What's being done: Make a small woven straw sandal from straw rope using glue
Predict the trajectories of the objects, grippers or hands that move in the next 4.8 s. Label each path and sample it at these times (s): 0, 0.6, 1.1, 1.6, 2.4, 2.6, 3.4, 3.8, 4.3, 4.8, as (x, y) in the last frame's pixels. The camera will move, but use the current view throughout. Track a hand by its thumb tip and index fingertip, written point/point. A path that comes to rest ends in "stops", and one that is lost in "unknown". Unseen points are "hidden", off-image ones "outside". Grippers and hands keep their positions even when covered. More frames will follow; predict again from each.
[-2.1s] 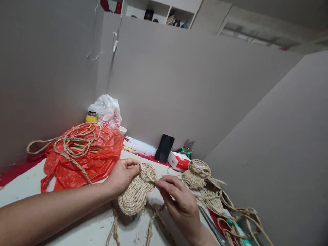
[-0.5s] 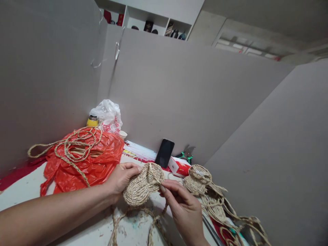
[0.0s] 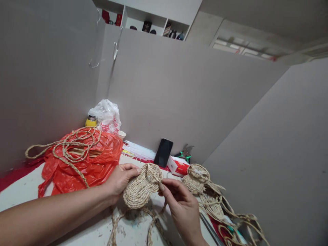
woven straw sandal sole: (142, 187) (138, 202) (137, 207) (137, 213) (133, 215) (131, 218) (135, 222) (139, 215) (137, 219) (138, 212)
long braided straw rope: (152, 226) (152, 235) (150, 237) (151, 242) (156, 241) (157, 241) (156, 244) (111, 225) (110, 227) (152, 235)
left hand: (144, 170)/(141, 173) (146, 181)/(148, 179) (148, 191)/(147, 195) (151, 190)/(146, 192) (147, 191)/(145, 190) (147, 191)/(145, 192) (155, 183)/(149, 192) (148, 185)/(147, 183) (150, 194)/(151, 192) (145, 171)/(144, 172)
right hand: (161, 185)/(162, 184) (154, 189)/(158, 181) (153, 192)/(156, 183) (154, 192)/(155, 183) (150, 195)/(152, 197) (152, 193)/(154, 197) (154, 198)/(156, 202) (160, 195)/(161, 198) (159, 197)/(159, 201) (162, 200)/(162, 202)

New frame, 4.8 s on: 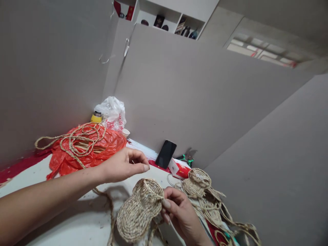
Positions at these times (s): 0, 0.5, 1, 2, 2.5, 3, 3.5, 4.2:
woven straw sandal sole: (140, 210) (143, 202) (139, 196) (140, 197) (138, 208) (135, 209) (137, 211) (139, 211)
long braided straw rope: (152, 232) (152, 233) (152, 233) (153, 235) (150, 241) (148, 245) outside (150, 243)
left hand: (150, 172)/(149, 173) (149, 187)/(152, 176) (152, 178)/(147, 173) (140, 178)/(149, 166) (151, 193)/(152, 193) (151, 195)/(149, 195) (151, 194)/(149, 194) (150, 189)/(145, 192)
right hand: (164, 201)/(163, 203) (165, 195)/(165, 197) (160, 188)/(159, 190) (156, 188)/(157, 192) (154, 193)/(154, 197) (152, 197)/(152, 200) (152, 196)/(152, 200) (157, 194)/(156, 197)

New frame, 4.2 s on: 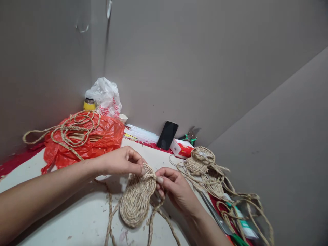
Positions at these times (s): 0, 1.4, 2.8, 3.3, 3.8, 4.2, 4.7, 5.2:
woven straw sandal sole: (137, 196) (135, 201) (129, 190) (130, 191) stops
large green and orange scissors: (225, 227) (225, 227) (225, 227) outside (263, 242) (306, 238) (192, 213) (193, 217)
long braided straw rope: (152, 222) (155, 223) outside stops
left hand: (147, 174)/(142, 177) (150, 177)/(146, 179) (142, 168)/(135, 169) (143, 169)/(136, 170) stops
right hand: (156, 178)/(156, 180) (152, 180)/(152, 183) outside/(230, 235) outside/(226, 222) (259, 245)/(259, 221) (298, 234)/(293, 227) (208, 229)/(202, 211) outside

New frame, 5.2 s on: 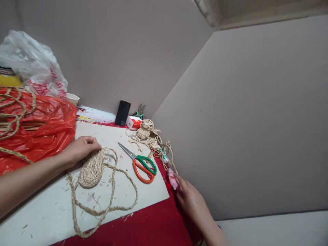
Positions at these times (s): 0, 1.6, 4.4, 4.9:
woven straw sandal sole: (92, 168) (94, 169) (95, 165) (85, 141)
large green and orange scissors: (139, 164) (136, 162) hidden (123, 160)
left hand: (103, 146)/(97, 149) (104, 146)/(99, 149) (105, 141)/(102, 145) (90, 118)/(89, 122)
right hand: (179, 188)/(173, 174) (147, 170)/(143, 166) unknown

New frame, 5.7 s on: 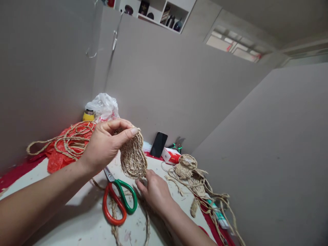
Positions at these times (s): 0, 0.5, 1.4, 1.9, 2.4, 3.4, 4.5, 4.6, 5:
woven straw sandal sole: (133, 154) (135, 161) (144, 196) (143, 194) (147, 197) (143, 203) (148, 196) (148, 195) (146, 191)
long braided straw rope: (147, 222) (151, 211) (146, 210) stops
short straw rope piece: (145, 180) (165, 168) (160, 165) stops
left hand: (139, 130)/(136, 135) (143, 137)/(138, 141) (155, 170)/(150, 173) (154, 165)/(150, 169) (155, 173)/(150, 177) (151, 178)/(148, 182) (149, 183)/(153, 168) (149, 183)/(152, 167) (149, 180)/(152, 167)
right hand: (138, 184)/(139, 179) (167, 173)/(165, 169) (158, 170)/(155, 174) (153, 178)/(152, 180) (155, 179)/(154, 180) (150, 187)/(150, 180) (158, 177)/(157, 176) (159, 177)/(157, 177) (156, 179)/(154, 178)

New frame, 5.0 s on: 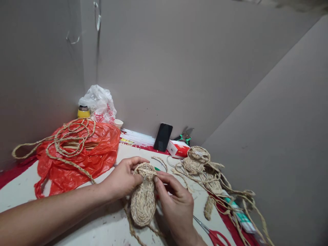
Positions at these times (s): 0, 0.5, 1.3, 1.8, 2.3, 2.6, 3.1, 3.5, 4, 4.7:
woven straw sandal sole: (143, 195) (138, 194) (142, 201) (141, 200) (139, 203) (141, 203) (139, 208) (144, 210) (142, 206) (142, 206)
left hand: (146, 181)/(151, 165) (141, 182)/(154, 165) (148, 182)/(149, 185) (149, 178)/(147, 182) (149, 184)/(148, 186) (150, 182)/(148, 185) (149, 188)/(149, 193) (152, 186)/(152, 191) (150, 182)/(150, 187) (147, 181)/(148, 186)
right hand: (156, 180)/(154, 179) (153, 179)/(153, 182) (154, 187)/(150, 186) (154, 182)/(151, 177) (155, 185)/(153, 190) (156, 183)/(154, 188) (156, 189)/(158, 193) (155, 186)/(159, 189) (153, 183)/(157, 187) (150, 185)/(154, 186)

